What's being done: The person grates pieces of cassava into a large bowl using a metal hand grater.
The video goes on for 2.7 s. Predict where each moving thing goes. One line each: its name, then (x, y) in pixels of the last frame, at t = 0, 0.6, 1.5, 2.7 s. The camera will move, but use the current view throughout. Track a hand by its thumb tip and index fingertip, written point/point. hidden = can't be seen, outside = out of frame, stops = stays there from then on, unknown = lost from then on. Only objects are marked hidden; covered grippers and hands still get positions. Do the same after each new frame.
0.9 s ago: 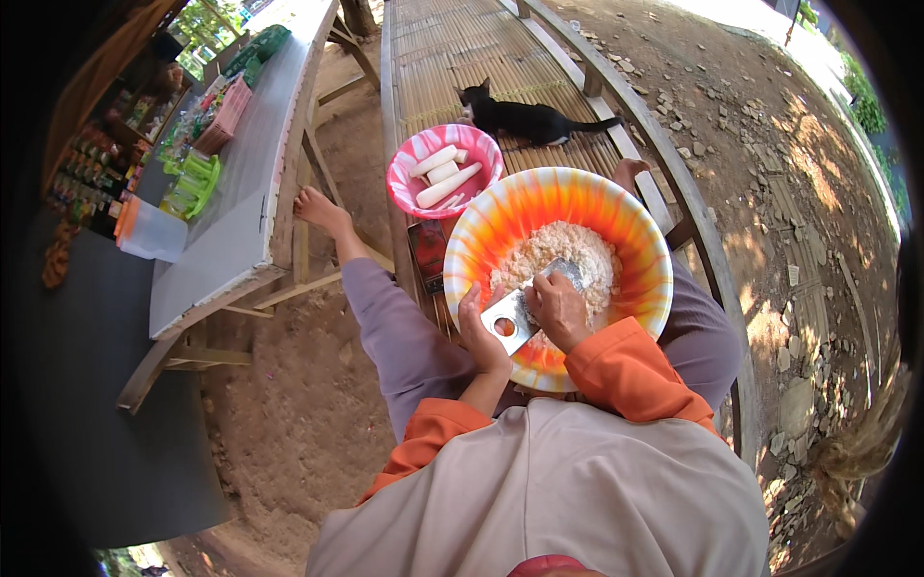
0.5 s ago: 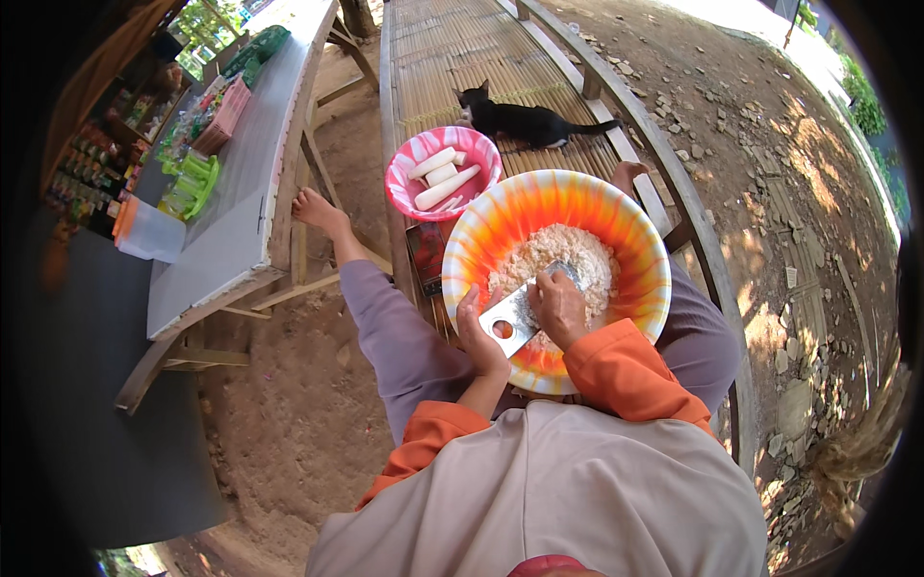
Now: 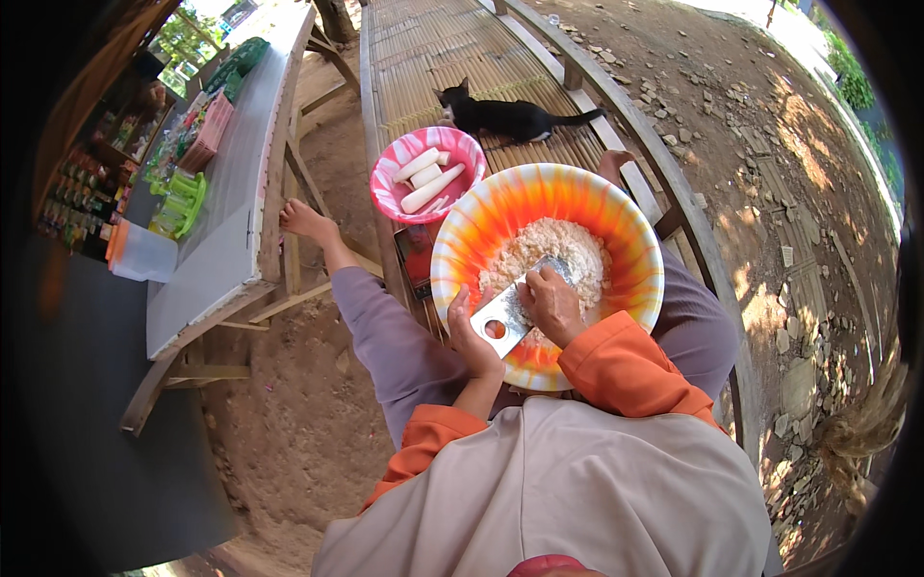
small peeled cassava piece: (530, 288) (557, 256) (539, 278) (529, 287)
right hand: (524, 289)/(530, 286) (550, 254)/(556, 253) (533, 277)/(541, 278) (524, 286)/(530, 285)

